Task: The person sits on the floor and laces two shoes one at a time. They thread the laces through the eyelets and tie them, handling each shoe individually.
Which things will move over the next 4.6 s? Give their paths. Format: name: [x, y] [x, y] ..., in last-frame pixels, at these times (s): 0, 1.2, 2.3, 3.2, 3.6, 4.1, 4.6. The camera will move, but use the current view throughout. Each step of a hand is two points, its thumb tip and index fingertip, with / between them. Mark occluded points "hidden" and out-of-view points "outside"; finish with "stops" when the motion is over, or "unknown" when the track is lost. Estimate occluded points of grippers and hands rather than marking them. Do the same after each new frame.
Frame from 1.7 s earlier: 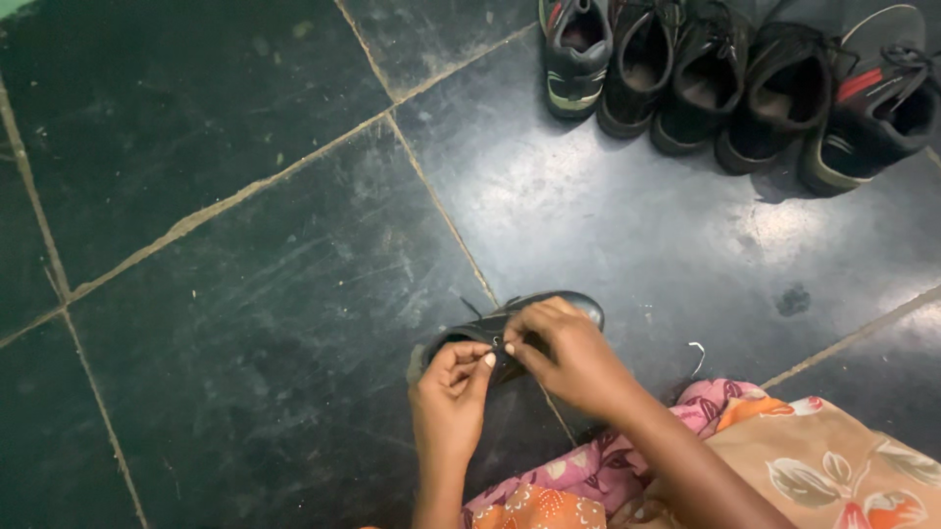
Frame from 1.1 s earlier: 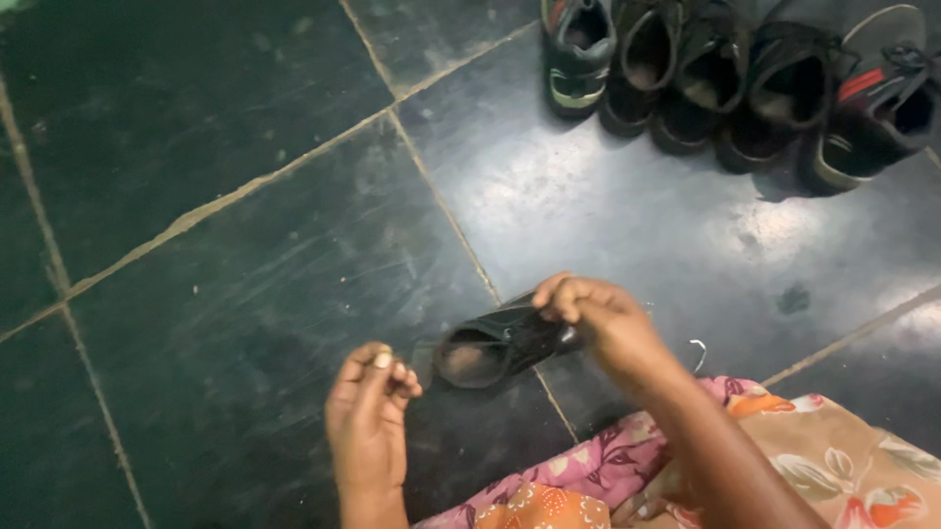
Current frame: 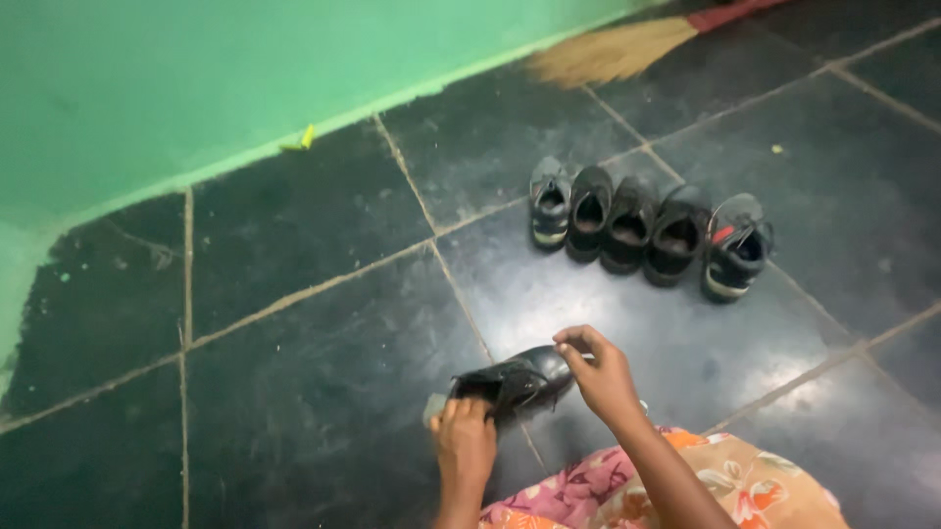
black leather lace-up shoe: [512, 385] [526, 409] [523, 395] [519, 387] stops
left hand: [492, 421]/[487, 407] [504, 391]/[508, 388] [522, 450]/[512, 406] [506, 409]/[504, 390] [513, 422]/[507, 376] [458, 373]/[446, 348] [496, 397]/[491, 382]
right hand: [563, 349]/[557, 342] [581, 393]/[571, 387] [534, 434]/[512, 404] [520, 400]/[524, 390] [545, 362]/[539, 370] [661, 315]/[658, 309] [604, 332]/[604, 322]

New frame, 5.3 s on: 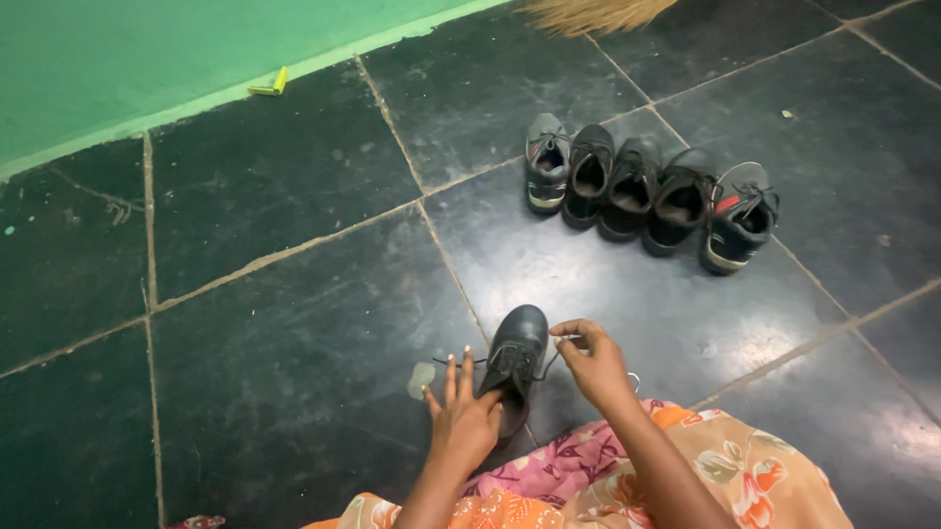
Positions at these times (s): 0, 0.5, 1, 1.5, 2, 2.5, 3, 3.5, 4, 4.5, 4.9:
black leather lace-up shoe: [512, 370] [494, 335] [489, 359] [483, 359] [485, 366] [486, 374] [485, 378] [487, 367] [489, 376] [514, 368] [503, 375]
left hand: [499, 410]/[501, 391] [474, 399]/[485, 362] [470, 385]/[469, 368] [497, 394]/[469, 370] [490, 377]/[478, 375] [480, 377]/[475, 371] [479, 382]/[474, 372] [482, 382]/[478, 372] [484, 370]/[482, 365] [499, 375]/[507, 363] [474, 359]/[481, 347]
right hand: [561, 341]/[558, 333] [562, 339]/[559, 330] [546, 357]/[542, 344] [514, 401]/[498, 352] [523, 406]/[501, 364] [516, 415]/[500, 378] [519, 414]/[505, 379] [533, 395]/[523, 361] [527, 391]/[518, 361] [533, 370]/[530, 343] [552, 359]/[547, 339]

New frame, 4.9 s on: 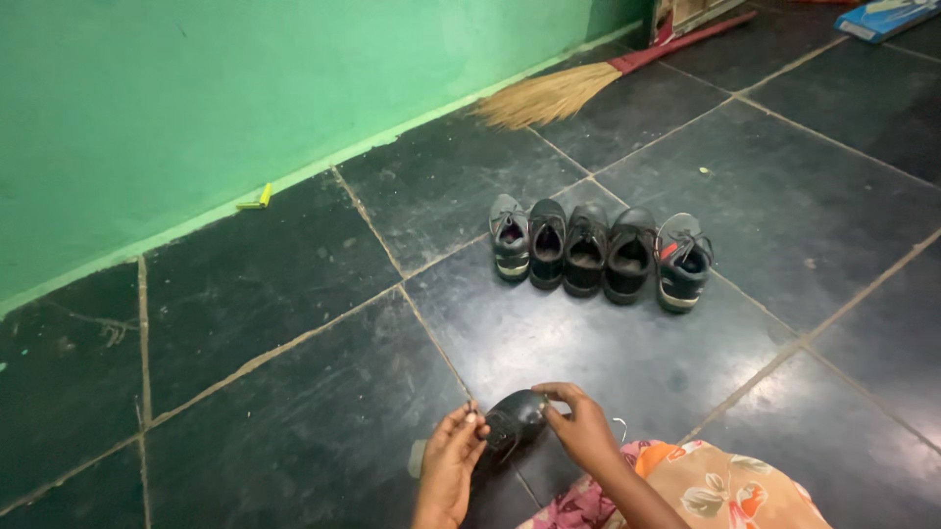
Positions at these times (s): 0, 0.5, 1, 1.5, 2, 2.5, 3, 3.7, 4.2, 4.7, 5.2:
black leather lace-up shoe: [500, 431] [483, 403] [482, 417] [494, 423] [491, 421] [493, 415] [495, 405] [497, 405] [488, 400] stops
left hand: [470, 420]/[475, 407] [470, 415]/[459, 386] [454, 415]/[465, 402] [358, 422]/[339, 406] [482, 441]/[471, 417] [502, 454]/[491, 430] [497, 448]/[489, 421] [457, 443]/[471, 419] [462, 437]/[464, 416] [464, 435]/[466, 411] [469, 429]/[469, 409]
right hand: [544, 408]/[536, 389] [509, 457]/[490, 432] [505, 462]/[491, 446] [531, 438]/[517, 425] [539, 415]/[529, 405] [513, 422]/[508, 396] [503, 419]/[500, 400] [520, 387]/[520, 394] [490, 420]/[505, 417] [518, 386]/[512, 393] [495, 415]/[495, 408]

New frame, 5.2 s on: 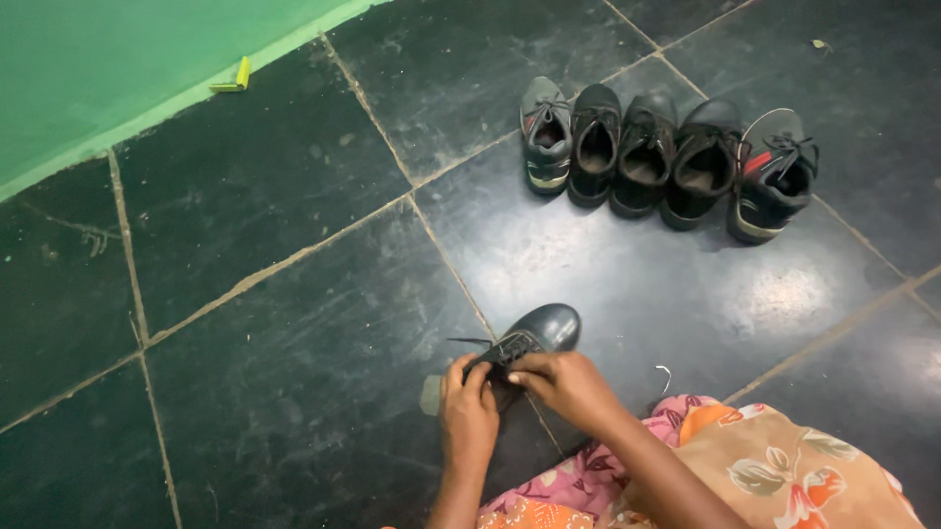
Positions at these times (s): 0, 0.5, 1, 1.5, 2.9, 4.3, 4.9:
black leather lace-up shoe: [515, 353] [507, 349] [501, 354] [501, 354] [492, 375] [487, 362] [484, 363]
left hand: [486, 385]/[486, 364] [480, 382]/[478, 358] [481, 384]/[471, 363] [481, 382]/[472, 361] [472, 379]/[468, 358] [492, 395]/[470, 343] [480, 374]/[460, 359]
right hand: [516, 377]/[517, 367] [512, 386]/[511, 390] [585, 320]/[608, 290] [544, 359]/[541, 331] [550, 339]/[559, 354] [524, 392]/[524, 375] [511, 407]/[498, 353]

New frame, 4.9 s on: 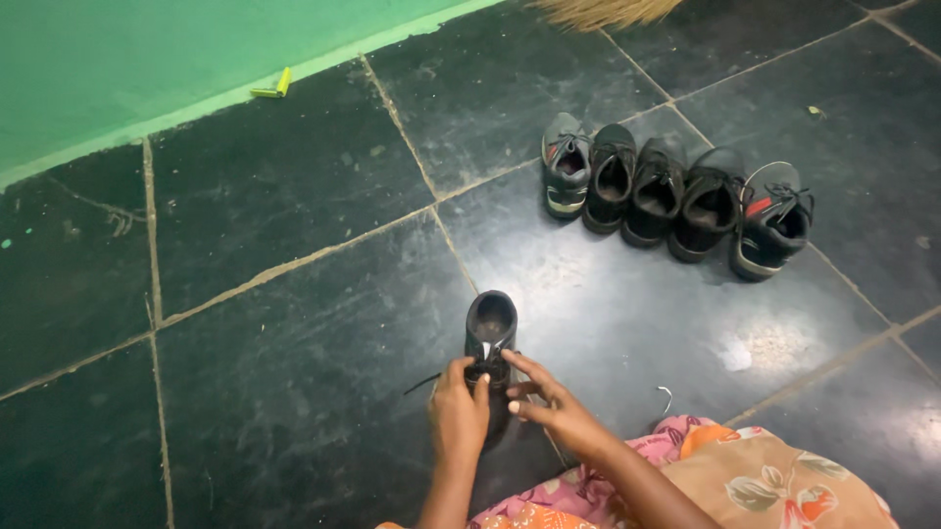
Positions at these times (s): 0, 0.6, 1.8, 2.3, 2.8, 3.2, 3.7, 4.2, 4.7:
black leather lace-up shoe: [491, 366] [494, 369] [508, 444] [510, 438] [511, 430] [510, 428] [513, 418] [525, 435] [516, 424]
left hand: [486, 377]/[468, 360] [462, 366]/[455, 367] [465, 444]/[447, 449] [541, 482]/[533, 471] [554, 481]/[549, 467] [559, 478]/[547, 462] [510, 461]/[504, 447] [545, 434]/[537, 425] [513, 441]/[504, 428]
right hand: [515, 409]/[506, 357] [549, 363]/[532, 335] [603, 432]/[591, 404] [567, 456]/[566, 433] [562, 459]/[558, 439] [559, 463]/[554, 432] [523, 485]/[514, 434] [519, 509]/[502, 444] [522, 491]/[500, 438]

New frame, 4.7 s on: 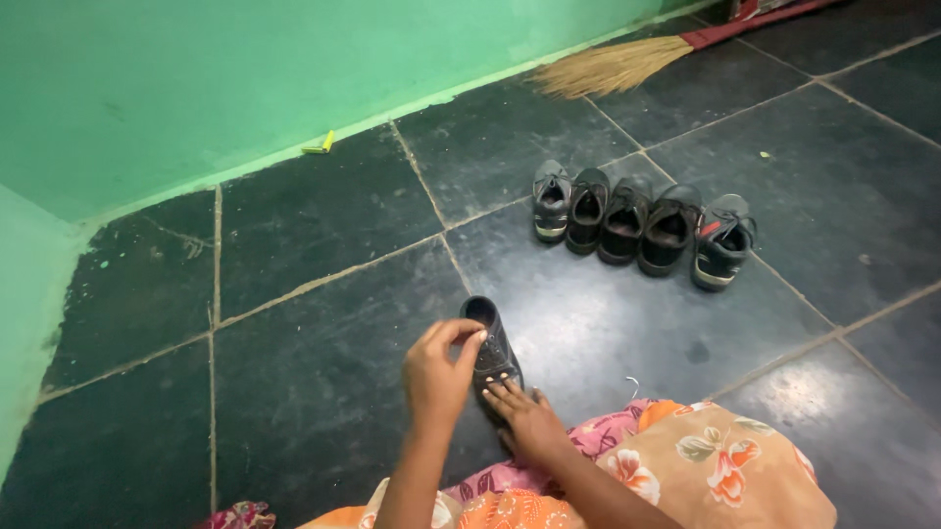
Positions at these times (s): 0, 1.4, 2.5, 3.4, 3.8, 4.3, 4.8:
black leather lace-up shoe: [494, 361] [486, 351] [489, 341] [492, 345] [491, 343] [489, 351] [485, 349]
left hand: [480, 334]/[474, 328] [481, 364]/[477, 355] [490, 372]/[490, 363] [495, 374]/[495, 360] [488, 368]/[487, 358] [459, 361]/[459, 352] [470, 363]/[471, 354]
right hand: [504, 435]/[487, 391] [521, 389]/[520, 380] [498, 389]/[507, 379] [507, 373]/[507, 362] [513, 377]/[507, 362] [498, 430]/[484, 384] [496, 434]/[484, 389]

